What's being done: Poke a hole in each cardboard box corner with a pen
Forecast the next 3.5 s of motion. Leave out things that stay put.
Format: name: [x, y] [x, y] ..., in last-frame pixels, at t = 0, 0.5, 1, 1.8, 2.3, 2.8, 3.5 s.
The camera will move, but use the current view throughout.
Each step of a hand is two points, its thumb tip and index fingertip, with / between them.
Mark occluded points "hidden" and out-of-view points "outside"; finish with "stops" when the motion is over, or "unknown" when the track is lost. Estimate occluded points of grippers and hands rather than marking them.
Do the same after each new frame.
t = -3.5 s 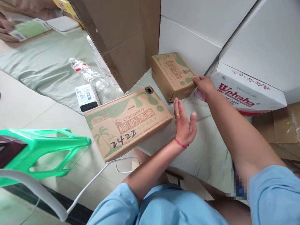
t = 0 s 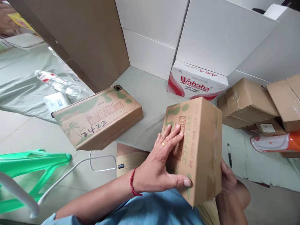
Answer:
brown coconut-print cardboard box: [193, 149] [208, 127] [180, 127] [174, 133] [173, 139] [194, 150] [188, 139]
left hand: [190, 190]/[184, 134] [180, 172]/[182, 133] [152, 131]/[157, 132] [145, 140]/[148, 129] [137, 149]/[150, 140] unknown
right hand: [220, 162]/[208, 152] [205, 158]/[211, 138] [199, 158]/[192, 144] [206, 157]/[201, 145] [212, 181]/[212, 161] [251, 165]/[229, 145] [212, 163]/[214, 148]

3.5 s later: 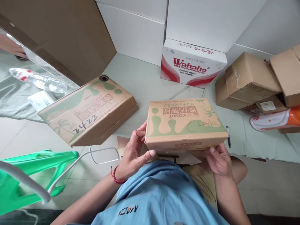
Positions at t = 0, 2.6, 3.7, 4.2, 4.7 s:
brown coconut-print cardboard box: [185, 124] [193, 118] [189, 119] stops
pen with black grip: [228, 137] [288, 97] [219, 75] [220, 74] [213, 74]
left hand: [154, 150]/[148, 140] [203, 151]/[207, 140] [202, 152]/[206, 147] stops
right hand: [210, 145]/[212, 131] [289, 91]/[282, 98] [190, 80]/[193, 84] [194, 77]/[196, 81] [187, 76]/[188, 79]

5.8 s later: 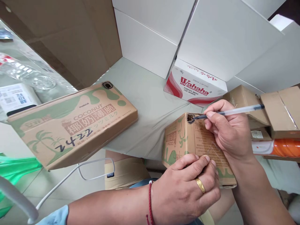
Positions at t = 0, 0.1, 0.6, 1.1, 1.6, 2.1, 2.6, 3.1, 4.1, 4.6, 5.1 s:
brown coconut-print cardboard box: [197, 148] [197, 148] [197, 147] [197, 147] [197, 148] [197, 148] [198, 146] [203, 152] [208, 153] [204, 148] [182, 136]
pen with black grip: [230, 112] [228, 113] [225, 112] [223, 112] [224, 112] [223, 113] [259, 114] [239, 165] [231, 157] stops
left hand: [214, 193]/[215, 182] [213, 194]/[215, 182] [213, 193]/[215, 182] [213, 192]/[215, 182] [213, 192]/[215, 183] [213, 192]/[215, 183] [215, 192]/[215, 181] [193, 197]/[196, 181] [195, 196]/[199, 176] [204, 185]/[209, 170] [204, 184]/[204, 180]
right hand: [205, 111]/[206, 115] [204, 113]/[203, 117] [201, 109]/[201, 113] [201, 110]/[202, 115] [202, 108]/[203, 113] [201, 111]/[203, 118] [236, 105]/[237, 106] [236, 165]/[233, 162] unknown

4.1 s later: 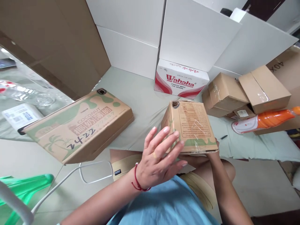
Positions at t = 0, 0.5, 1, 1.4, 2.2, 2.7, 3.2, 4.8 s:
brown coconut-print cardboard box: [188, 127] [190, 128] [172, 123] [172, 124] [192, 131] [191, 129] [189, 128] [123, 64]
black smartphone: hidden hidden [194, 120] [194, 121] hidden hidden [209, 138] [209, 138]
left hand: [183, 160]/[183, 144] [192, 155]/[194, 142] [191, 153]/[192, 150] [192, 153]/[193, 149] [157, 155]/[158, 149] [159, 132]/[157, 126] [167, 140]/[162, 124] [154, 139]/[154, 135]

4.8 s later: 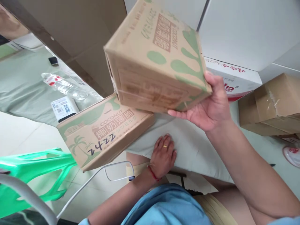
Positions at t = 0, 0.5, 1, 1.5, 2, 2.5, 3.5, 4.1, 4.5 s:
brown coconut-print cardboard box: [157, 59] [133, 56] [135, 68] stops
coconut-print cardboard box marked 2422: [104, 131] [104, 131] [104, 131] [109, 125] [161, 135] [200, 144] [196, 147] [205, 153] [225, 183]
left hand: [174, 150]/[175, 144] [176, 154]/[176, 146] [159, 165]/[161, 154] [70, 163]/[71, 141] [172, 202]/[162, 170] [228, 216]/[244, 192] [163, 166]/[157, 149] [152, 139]/[159, 140] [172, 172]/[170, 153]
right hand: [202, 67]/[181, 71] [154, 56]/[149, 67] [147, 67]/[147, 75] [146, 104]/[143, 107] [200, 128]/[192, 128] [232, 159]/[223, 155] [238, 196]/[253, 180] [242, 214]/[257, 213] unknown

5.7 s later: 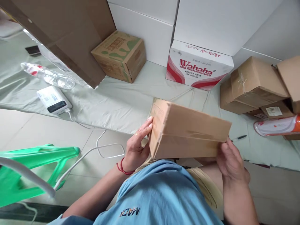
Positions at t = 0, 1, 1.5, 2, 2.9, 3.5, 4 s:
coconut-print cardboard box marked 2422: [187, 130] [176, 123] [173, 123] stops
pen with black grip: [239, 138] [239, 138] [239, 138] [247, 138] [218, 111] [217, 112] [220, 113]
left hand: [155, 144]/[151, 127] [167, 155]/[175, 152] [195, 140]/[195, 125] [193, 145]/[195, 126] stops
right hand: [224, 142]/[216, 129] [235, 141]/[232, 141] [236, 131]/[239, 140] [245, 135]/[251, 130] [203, 107]/[201, 109] [203, 107]/[201, 108] [209, 107]/[206, 109]

